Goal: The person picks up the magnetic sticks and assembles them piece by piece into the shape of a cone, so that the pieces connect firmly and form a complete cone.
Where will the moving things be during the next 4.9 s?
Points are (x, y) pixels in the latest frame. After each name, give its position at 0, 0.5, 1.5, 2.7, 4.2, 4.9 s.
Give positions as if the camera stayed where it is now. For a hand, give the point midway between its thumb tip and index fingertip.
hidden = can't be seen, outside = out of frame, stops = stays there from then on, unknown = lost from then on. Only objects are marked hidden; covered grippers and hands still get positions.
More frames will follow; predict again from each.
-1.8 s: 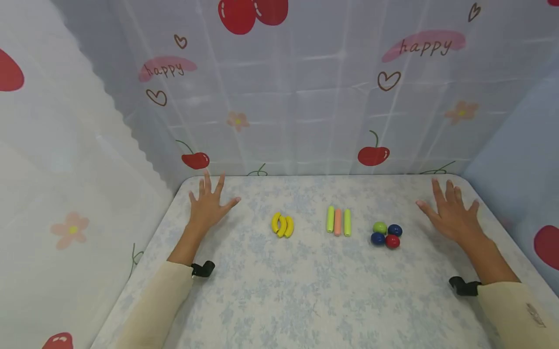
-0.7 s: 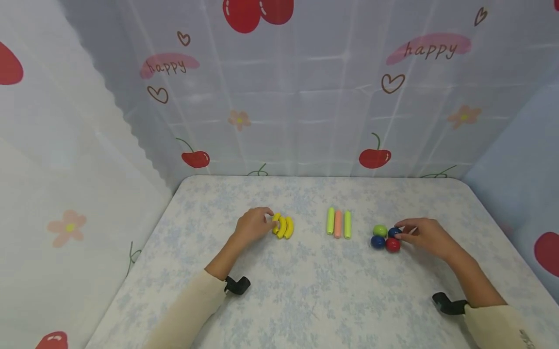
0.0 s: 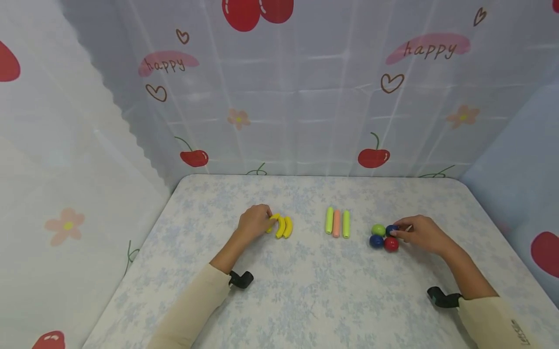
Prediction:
yellow curved magnetic stick: (272, 221) (266, 218) (272, 239) (289, 266) (289, 277) (288, 275)
blue magnetic ball: (392, 231) (395, 227) (374, 231) (324, 248) (297, 253) (297, 253)
left hand: (276, 221) (271, 217) (277, 237) (297, 263) stops
right hand: (394, 231) (397, 228) (377, 232) (326, 252) (305, 236) (291, 222)

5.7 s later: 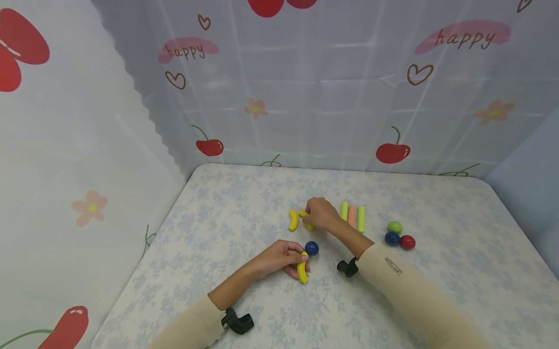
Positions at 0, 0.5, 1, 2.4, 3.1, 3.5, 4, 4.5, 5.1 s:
yellow curved magnetic stick: (301, 269) (301, 269) (301, 269) (302, 267) (304, 268) (308, 272) (314, 279) stops
yellow curved magnetic stick: (307, 218) (313, 220) (318, 230) (330, 248) (330, 247) (330, 246) (325, 248) stops
left hand: (310, 260) (311, 260) (311, 259) (310, 257) (310, 252) (314, 249) (314, 255) (313, 256) (319, 251)
right hand: (308, 217) (311, 220) (316, 230) (328, 248) (327, 247) (326, 247) (325, 248) (343, 243) (399, 242)

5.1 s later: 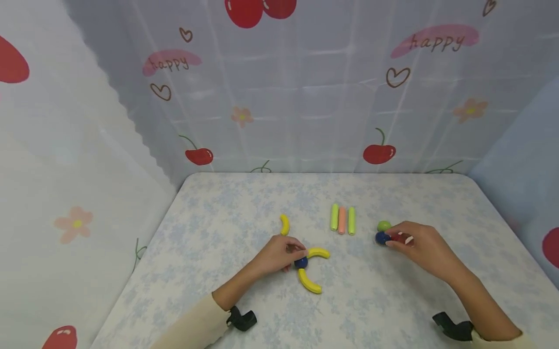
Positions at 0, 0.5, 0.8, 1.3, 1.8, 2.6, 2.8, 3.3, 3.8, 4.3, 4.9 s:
yellow curved magnetic stick: (307, 283) (307, 283) (306, 283) (305, 286) (308, 287) (308, 286) (309, 286) (315, 291) stops
yellow curved magnetic stick: (319, 252) (319, 252) (318, 252) (312, 253) (309, 251) (308, 251) (308, 251) (308, 254) (300, 262) (297, 262) (295, 261)
blue magnetic ball: (300, 262) (301, 262) (300, 263) (296, 265) (296, 267) (295, 268) (296, 268) (298, 275) (296, 283) stops
red magnetic ball: (397, 238) (396, 241) (394, 246) (391, 251) (368, 255) (335, 254) (332, 253) (326, 252) (317, 253) (314, 254) (312, 253)
right hand: (388, 241) (397, 243) (394, 246) (388, 252) (367, 258) (336, 257) (332, 256) (327, 253) (318, 255) (312, 237) (292, 223)

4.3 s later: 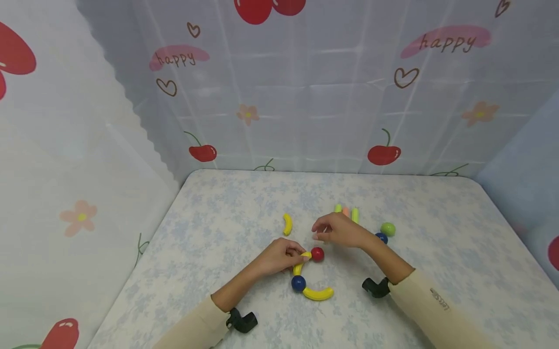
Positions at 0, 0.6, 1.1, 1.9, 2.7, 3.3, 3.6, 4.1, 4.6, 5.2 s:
yellow curved magnetic stick: (319, 295) (317, 294) (316, 293) (317, 293) (316, 289) (316, 284) (316, 285) (327, 286) stops
yellow curved magnetic stick: (288, 224) (288, 224) (288, 223) (301, 223) (330, 241) (330, 249) stops
left hand: (311, 258) (307, 259) (306, 259) (306, 260) (304, 257) (303, 254) (303, 254) (303, 260) (310, 236) (331, 247)
right hand: (315, 236) (295, 222) (291, 222) (301, 222) (329, 240) (328, 249) (328, 249) (326, 248) (343, 252) (338, 285)

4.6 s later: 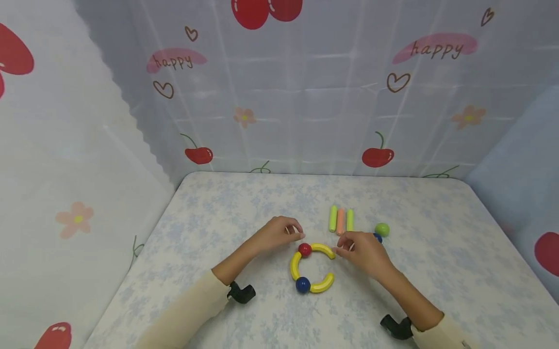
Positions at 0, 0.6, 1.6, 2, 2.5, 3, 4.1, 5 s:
yellow curved magnetic stick: (324, 286) (324, 286) (334, 270) (334, 264) stops
yellow curved magnetic stick: (294, 267) (295, 267) (306, 288) (311, 291) stops
yellow curved magnetic stick: (323, 249) (325, 249) (300, 250) stops
blue magnetic ball: (302, 285) (303, 285) (327, 289) (331, 284) stops
red magnetic ball: (305, 249) (305, 254) (295, 268) (295, 274) stops
blue magnetic ball: (377, 238) (377, 238) (377, 238) (377, 238) (377, 238) (377, 238) (375, 244) (365, 245)
left hand: (306, 237) (327, 248) (306, 252) stops
right hand: (338, 252) (334, 285) (334, 268) (333, 263) (333, 257) (361, 234) (375, 244) (365, 247)

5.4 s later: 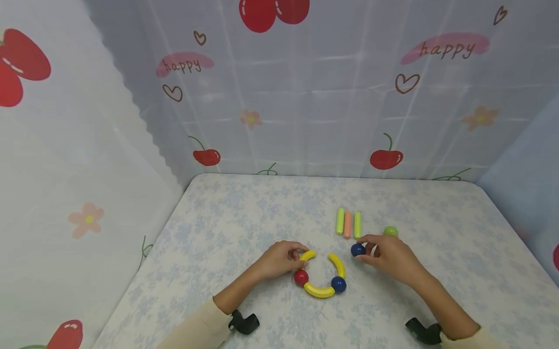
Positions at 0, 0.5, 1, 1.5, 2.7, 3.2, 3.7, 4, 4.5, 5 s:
blue magnetic ball: (358, 250) (341, 248) (329, 248) (324, 249) stops
right hand: (359, 252) (343, 250) (331, 249) (325, 250) (337, 261) (344, 243) (359, 221) (358, 225) (359, 225) (359, 216)

